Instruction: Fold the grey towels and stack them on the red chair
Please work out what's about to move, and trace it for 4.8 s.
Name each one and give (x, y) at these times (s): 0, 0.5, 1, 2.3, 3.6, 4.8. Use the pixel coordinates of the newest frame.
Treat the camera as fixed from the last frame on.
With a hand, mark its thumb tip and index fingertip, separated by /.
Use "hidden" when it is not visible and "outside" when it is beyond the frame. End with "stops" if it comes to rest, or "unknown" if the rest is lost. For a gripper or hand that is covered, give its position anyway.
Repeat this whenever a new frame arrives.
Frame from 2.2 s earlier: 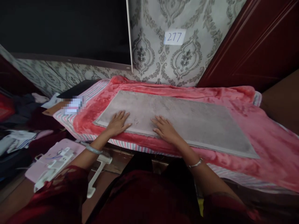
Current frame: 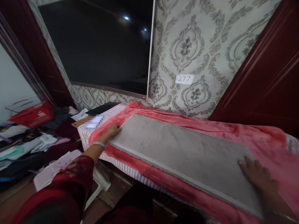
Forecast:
grey towel: (182, 154) (191, 157) (208, 160) (198, 155) (197, 155) (201, 158)
left hand: (120, 129)/(120, 130) (132, 120)/(135, 122) (183, 149)/(186, 143) (157, 133)/(156, 128) (158, 135)/(158, 128) (172, 157)/(176, 147)

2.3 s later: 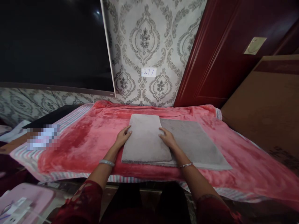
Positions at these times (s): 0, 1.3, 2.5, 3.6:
left hand: (132, 132)/(131, 127) (134, 133)/(133, 127) (149, 151)/(152, 140) (143, 125)/(142, 120)
right hand: (160, 136)/(159, 129) (164, 142)/(163, 136) (153, 123)/(155, 119) (147, 129)/(147, 123)

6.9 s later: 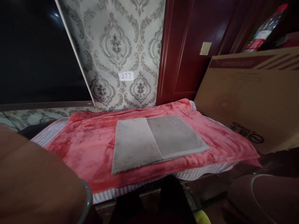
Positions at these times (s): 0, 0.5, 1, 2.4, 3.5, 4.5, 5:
grey towel: (156, 141) (156, 141) hidden (154, 138) (145, 145) (150, 146) (151, 145)

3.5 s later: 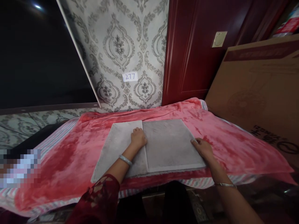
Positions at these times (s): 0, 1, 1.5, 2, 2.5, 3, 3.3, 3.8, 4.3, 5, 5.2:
grey towel: (148, 147) (153, 148) (153, 148) (156, 146) (153, 147) stops
right hand: (192, 140)/(192, 142) (192, 140)/(192, 141) (192, 140)/(192, 141) (193, 139)/(196, 134) (148, 145)/(148, 135) (149, 148)/(146, 137) (152, 151)/(149, 142) (155, 156)/(154, 144) (157, 160)/(153, 147) (144, 150)/(142, 140) (142, 150)/(142, 142)

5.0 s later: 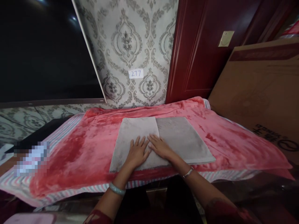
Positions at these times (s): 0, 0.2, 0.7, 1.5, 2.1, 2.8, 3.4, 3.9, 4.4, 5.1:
left hand: (150, 151)/(149, 141) (149, 151)/(148, 140) (149, 152)/(146, 141) (135, 127)/(130, 123) (135, 126)/(132, 122) (135, 126)/(132, 122) (135, 141)/(133, 133) (135, 146)/(133, 137) (135, 157)/(135, 146) (135, 160)/(136, 149)
right hand: (150, 144)/(147, 135) (148, 144)/(147, 138) (144, 133)/(143, 126) (144, 126)/(146, 121) (138, 128)/(138, 122) (151, 128)/(152, 123) (137, 145)/(137, 136) (155, 143)/(155, 135) (133, 139)/(128, 133) (137, 127)/(138, 122)

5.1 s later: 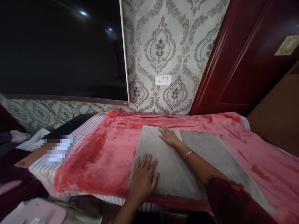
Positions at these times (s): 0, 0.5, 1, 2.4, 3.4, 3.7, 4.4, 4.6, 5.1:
grey towel: (188, 163) (188, 163) (188, 163) (188, 163) (182, 157) (186, 159) (168, 156) stops
left hand: (156, 174)/(157, 161) (155, 176)/(158, 161) (155, 175)/(158, 161) (157, 173)/(157, 159) (155, 169)/(155, 157) (155, 169)/(155, 158) (156, 170)/(156, 158) (156, 170)/(156, 158) (151, 165)/(152, 157)
right hand: (158, 135)/(158, 129) (142, 138)/(141, 132) (144, 132)/(143, 126) (178, 159)/(177, 149) (238, 167)/(235, 164) (240, 163)/(229, 159) (161, 160)/(154, 148) (163, 163)/(154, 152) (159, 163)/(153, 156)

